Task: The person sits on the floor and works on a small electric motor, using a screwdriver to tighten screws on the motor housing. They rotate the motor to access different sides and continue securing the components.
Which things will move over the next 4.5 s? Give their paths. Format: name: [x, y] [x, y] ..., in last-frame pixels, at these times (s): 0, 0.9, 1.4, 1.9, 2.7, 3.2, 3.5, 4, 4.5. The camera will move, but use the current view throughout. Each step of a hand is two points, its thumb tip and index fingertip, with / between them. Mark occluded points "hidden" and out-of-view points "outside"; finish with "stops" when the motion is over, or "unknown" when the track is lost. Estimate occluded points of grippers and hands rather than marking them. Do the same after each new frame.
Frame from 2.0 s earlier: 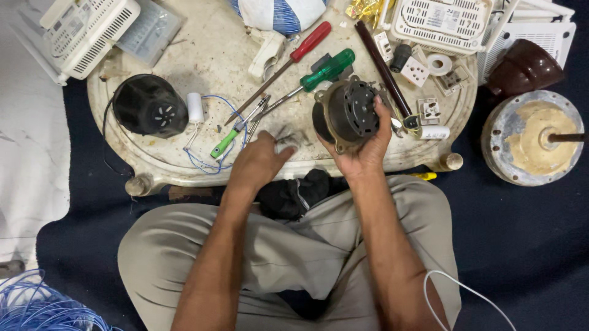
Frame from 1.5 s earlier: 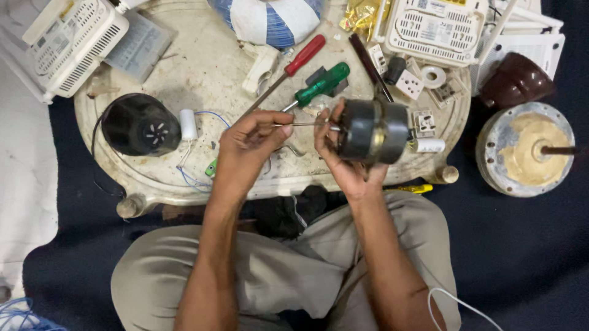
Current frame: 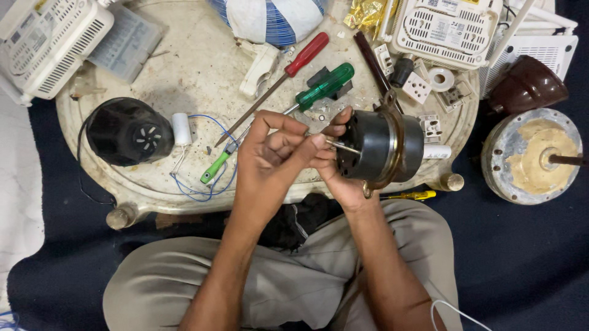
small black electric motor with brass flange: [381, 146] [360, 151] [355, 159] [358, 160] [372, 161] [371, 155] [366, 155] [369, 152] [376, 147]
left hand: [316, 142]/[302, 128] [296, 143]/[295, 143] [301, 141]/[303, 142] [302, 142]/[298, 146] [305, 140]/[300, 145] [304, 145]/[321, 145] [310, 142]/[315, 147] [308, 145]/[312, 142] [314, 151]/[315, 148]
right hand: [379, 130]/[348, 110] [401, 135]/[374, 123] [394, 140]/[362, 117] [400, 142]/[364, 115] [415, 146]/[381, 112] [409, 141]/[381, 110] [406, 139]/[385, 110] [411, 134]/[373, 115] [426, 129]/[380, 108]

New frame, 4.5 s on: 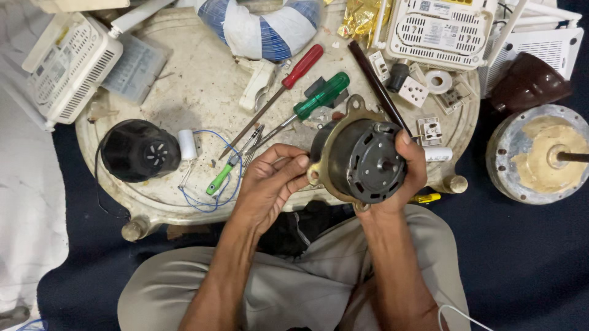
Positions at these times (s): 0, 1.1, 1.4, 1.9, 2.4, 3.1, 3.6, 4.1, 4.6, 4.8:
small black electric motor with brass flange: [359, 156] [328, 145] [322, 140] [315, 141] [311, 138] [316, 137] [315, 144] [317, 143] stops
left hand: [302, 160]/[302, 157] [313, 174]/[302, 143] [298, 157]/[295, 143] [293, 155]/[282, 134] [284, 151]/[271, 127] [292, 154]/[249, 109] [295, 132]/[283, 121] [293, 137]/[283, 128] [293, 140]/[278, 131] [292, 138]/[279, 132]
right hand: [405, 137]/[362, 118] [357, 132]/[344, 123] [340, 135]/[326, 126] [340, 148]/[320, 128] [346, 153]/[316, 130] [340, 153]/[319, 130] [319, 169]/[327, 118] [309, 172]/[336, 103] [310, 175]/[339, 107] [309, 175]/[341, 107]

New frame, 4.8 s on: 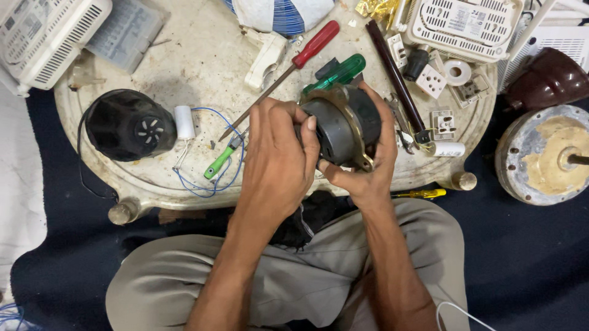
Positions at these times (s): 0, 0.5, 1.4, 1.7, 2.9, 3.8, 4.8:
left hand: [312, 122]/[299, 116] [314, 126]/[305, 109] [292, 128]/[291, 126] [291, 137]/[294, 101] [297, 142]/[297, 107] [294, 137]/[298, 121] [315, 141]/[315, 127]
right hand: [324, 163]/[363, 91] [326, 164]/[363, 92] [314, 162]/[364, 98] [315, 162]/[369, 96] [311, 156]/[365, 98] [309, 160]/[360, 95] [330, 160]/[356, 99]

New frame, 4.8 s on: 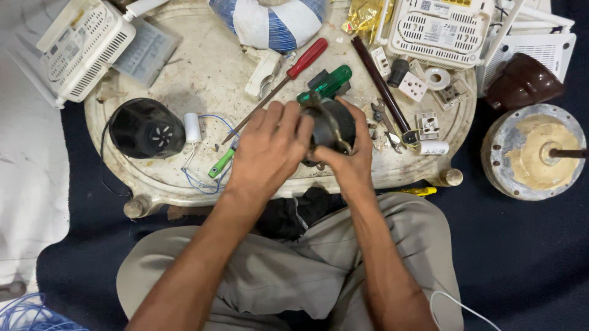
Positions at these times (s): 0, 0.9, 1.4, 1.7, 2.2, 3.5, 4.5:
small black electric motor with brass flange: [325, 130] [329, 125] [321, 124] [317, 126] [316, 130] [332, 121] [326, 112]
left hand: [297, 135]/[297, 122] [259, 159]/[256, 157] [277, 122]/[281, 114] [282, 118]/[286, 112] [281, 122]/[286, 119] [272, 156]/[262, 147] [298, 135]/[289, 108]
right hand: [314, 153]/[336, 101] [357, 130]/[332, 109] [349, 126]/[323, 112] [341, 131]/[319, 116] [355, 114]/[318, 109] [377, 111]/[329, 100] [361, 116]/[337, 104]

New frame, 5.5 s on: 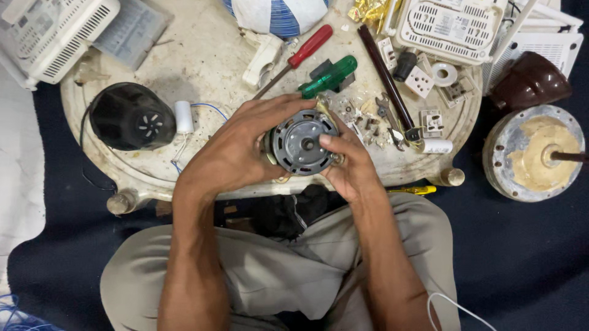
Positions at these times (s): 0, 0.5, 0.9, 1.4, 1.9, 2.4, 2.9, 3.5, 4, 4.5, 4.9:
small black electric motor with brass flange: [304, 142] [350, 115] [351, 114] [364, 113] [394, 116] [383, 113] [377, 110] [346, 108] [345, 106] [350, 103] [340, 103]
long thin metal bolt: hidden hidden hidden [273, 130] [336, 130] [351, 120] [339, 114] [300, 115] hidden hidden hidden
left hand: [283, 179]/[313, 103] [260, 133]/[256, 130] [251, 134]/[253, 128] [277, 132]/[272, 121] [308, 115]/[298, 98] [322, 114]/[306, 102] [306, 113]/[283, 105] [283, 110]/[267, 115] [293, 112]/[298, 116] [344, 142]/[319, 110] [333, 133]/[312, 107]
right hand: [327, 140]/[319, 110] [380, 115]/[355, 100] [389, 112]/[356, 99] [406, 118]/[361, 99] [389, 119]/[355, 94] [379, 118]/[350, 101] [384, 113]/[355, 96] [378, 112]/[344, 103] [385, 105]/[353, 91] [385, 106]/[363, 96] [361, 107]/[354, 96]

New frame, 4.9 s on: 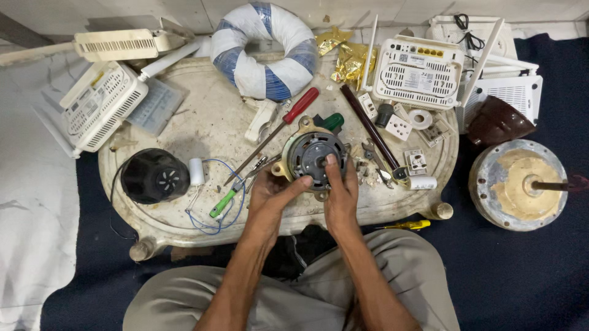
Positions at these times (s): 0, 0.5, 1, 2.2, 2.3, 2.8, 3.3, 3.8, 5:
small black electric motor with brass flange: [315, 158] [305, 163] [301, 156] [316, 150] [318, 150] [316, 152] [313, 156] stops
left hand: [308, 184]/[292, 163] [289, 175]/[283, 163] [282, 168]/[285, 171] [304, 176]/[285, 174] [292, 174]/[278, 171] [261, 184]/[259, 180] [288, 170]/[290, 161] [285, 165]/[287, 157] [298, 166]/[287, 154]
right hand: [333, 160]/[329, 151] [318, 164]/[317, 156] [323, 165]/[316, 159] [348, 157]/[319, 151] [349, 158]/[324, 153] [346, 161]/[327, 149] [338, 161]/[322, 153] stops

